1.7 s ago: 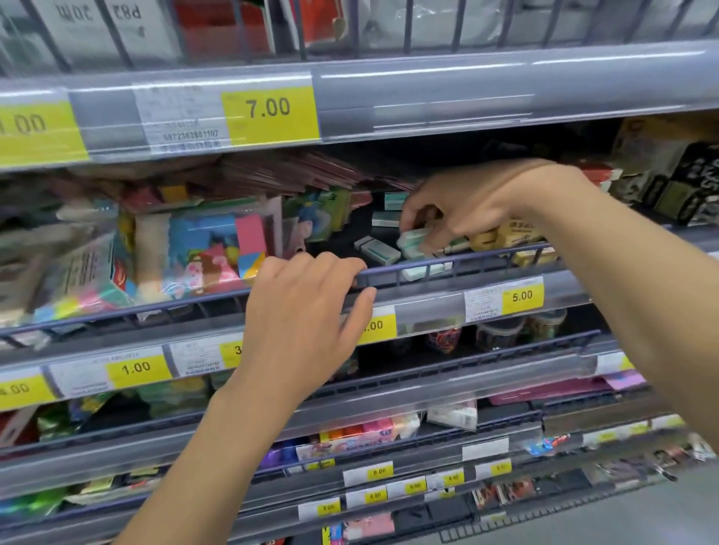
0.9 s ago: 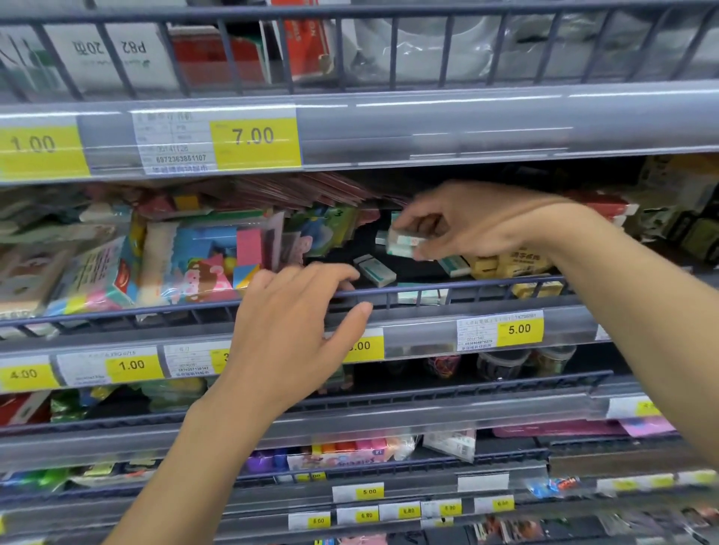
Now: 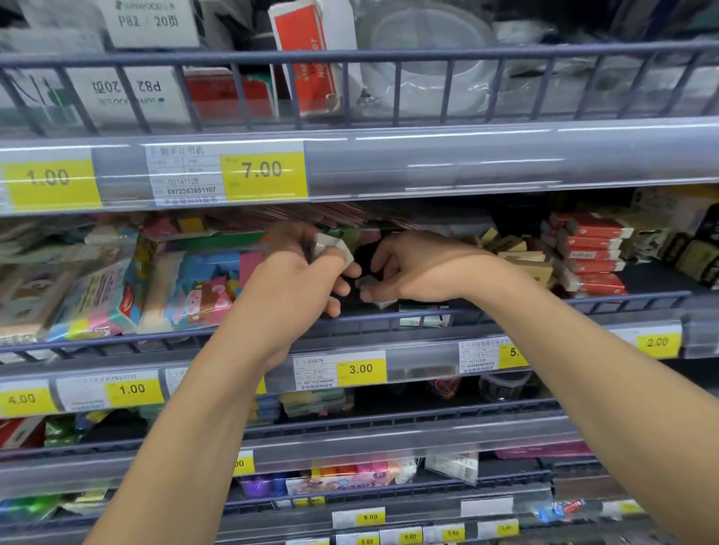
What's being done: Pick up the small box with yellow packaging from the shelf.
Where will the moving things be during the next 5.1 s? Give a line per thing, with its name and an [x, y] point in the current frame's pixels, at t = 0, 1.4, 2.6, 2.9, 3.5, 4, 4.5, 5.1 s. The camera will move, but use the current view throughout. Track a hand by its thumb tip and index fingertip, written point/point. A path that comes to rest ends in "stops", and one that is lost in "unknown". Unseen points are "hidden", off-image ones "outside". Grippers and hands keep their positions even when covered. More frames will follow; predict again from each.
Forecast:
bunch of white and teal erasers: [331, 248] [335, 247] [348, 252] [346, 252] [352, 253] [344, 251] [329, 246] [328, 245]
left hand: [336, 251]/[336, 248] [365, 248]/[355, 229] [374, 266]/[368, 240] [373, 264]/[365, 238] [384, 264]/[368, 236] [369, 268]/[360, 234] [361, 256]/[342, 234] [367, 243]/[348, 243]
right hand: [359, 294]/[370, 273] [400, 322]/[401, 312] [433, 291]/[432, 271] [428, 286]/[440, 273] [392, 262]/[389, 230] [388, 254]/[383, 230] [393, 270]/[384, 252] [349, 273]/[345, 229]

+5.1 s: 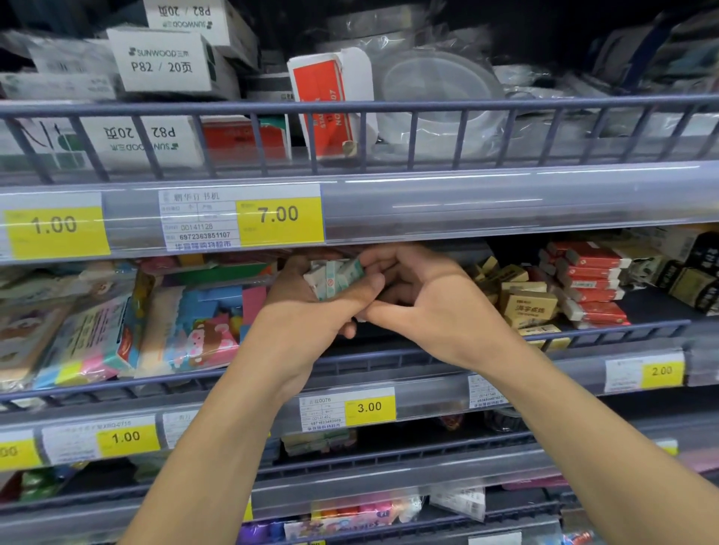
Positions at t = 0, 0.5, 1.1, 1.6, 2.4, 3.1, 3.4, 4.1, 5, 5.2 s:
bunch of white and teal erasers: [335, 279] [330, 280] [331, 281] [319, 281] outside outside hidden hidden outside outside
white and teal eraser: hidden [407, 271] [410, 273] [398, 271] outside outside outside outside outside outside
left hand: [377, 279]/[353, 275] [360, 288]/[347, 269] [361, 288]/[348, 267] [356, 287]/[338, 275] outside outside outside unknown
right hand: [358, 309]/[354, 264] [414, 283]/[400, 259] [406, 279]/[398, 273] [399, 275]/[390, 255] outside outside outside outside outside outside

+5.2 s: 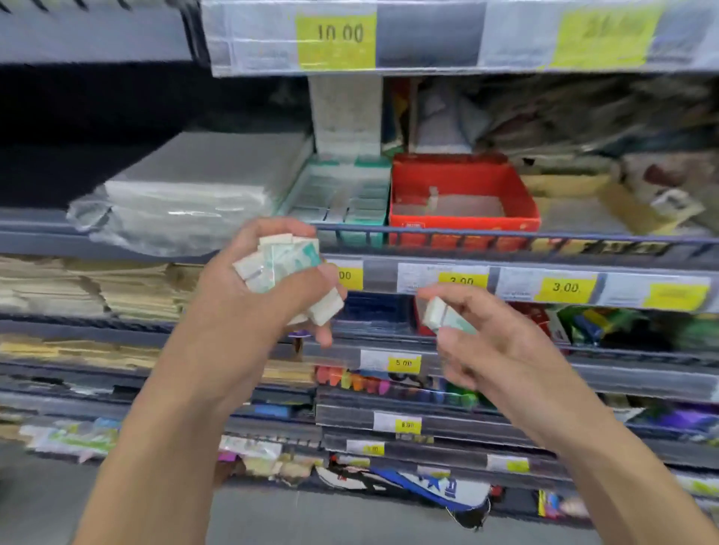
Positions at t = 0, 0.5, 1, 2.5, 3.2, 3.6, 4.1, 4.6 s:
bunch of white and teal erasers: [283, 266] [218, 177] [211, 154] [213, 147] [203, 158] [199, 158] [203, 155] [210, 170]
white and teal eraser: [449, 320] [396, 183] [347, 207] hidden hidden hidden hidden hidden
left hand: [330, 275]/[314, 234] [267, 180]/[248, 150] [254, 156]/[242, 135] [251, 130]/[246, 131] [248, 160]/[229, 139] [248, 164]/[227, 148] [251, 162]/[235, 146] [259, 172]/[242, 152]
right hand: [439, 333]/[416, 300] [374, 186]/[363, 172] [338, 195]/[328, 204] [247, 194]/[250, 150] [315, 173]/[299, 146] [334, 179]/[324, 174] [301, 160]/[303, 167] [275, 144]/[256, 132]

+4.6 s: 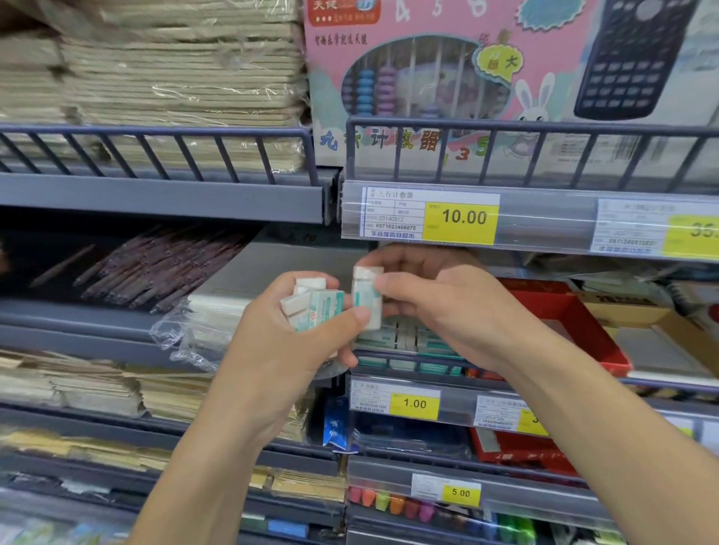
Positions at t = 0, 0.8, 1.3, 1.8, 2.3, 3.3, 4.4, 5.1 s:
bunch of white and teal erasers: [313, 306] [302, 299] [321, 304] [326, 300] [295, 302] [305, 296] [318, 294] [334, 288]
left hand: [365, 312]/[340, 286] [336, 317]/[327, 278] [359, 307]/[346, 293] [370, 297]/[358, 292] [349, 289]/[339, 295] [334, 290]/[342, 295] [350, 292]/[331, 300] [346, 296]/[357, 295]
right hand: [376, 283]/[361, 273] [422, 296]/[414, 283] [423, 293]/[407, 293] [377, 303]/[366, 284] [371, 290]/[392, 310] [390, 304]/[397, 321] [441, 264]/[428, 258] [429, 307]/[418, 292]

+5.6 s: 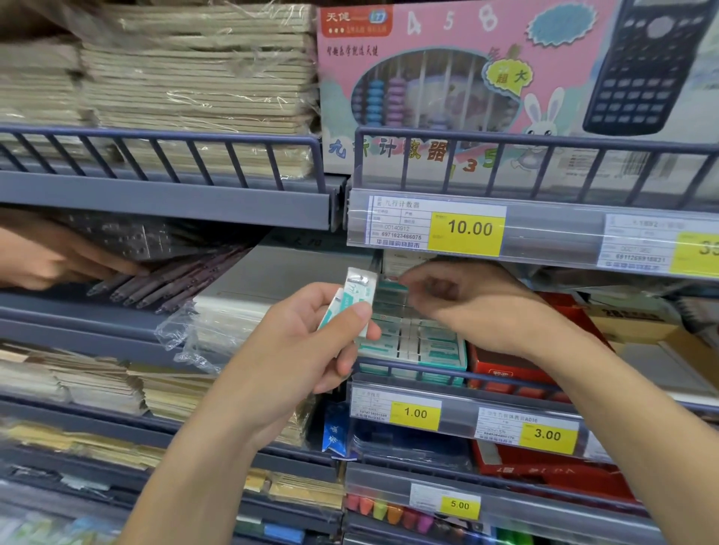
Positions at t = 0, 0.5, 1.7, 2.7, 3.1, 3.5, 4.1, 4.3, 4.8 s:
bunch of white and teal erasers: [351, 299] [344, 309] [358, 311] hidden hidden hidden hidden hidden hidden
left hand: [363, 305]/[368, 316] [355, 293]/[358, 314] [358, 304]/[351, 296] [407, 366]/[405, 363] [394, 350]/[402, 331] [383, 453]/[396, 439] outside outside outside
right hand: [407, 293]/[393, 285] [389, 320]/[376, 297] [392, 316]/[381, 290] [433, 324]/[424, 324] [432, 310]/[423, 297] [511, 524]/[494, 491] outside unknown

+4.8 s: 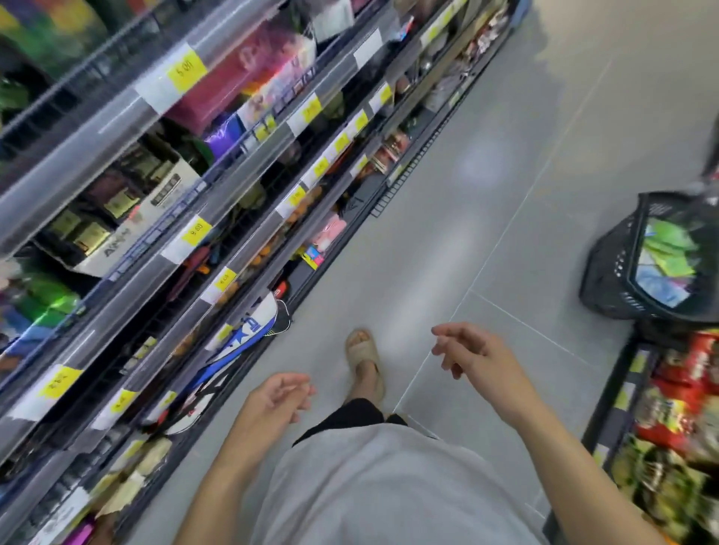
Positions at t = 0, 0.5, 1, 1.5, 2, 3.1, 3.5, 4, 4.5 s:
left hand: [302, 389]/[307, 382] [354, 200]/[359, 198] [355, 44]/[364, 31] outside outside outside outside outside outside
right hand: [444, 341]/[435, 335] [499, 241]/[491, 237] [471, 67]/[463, 65] outside outside outside outside outside outside

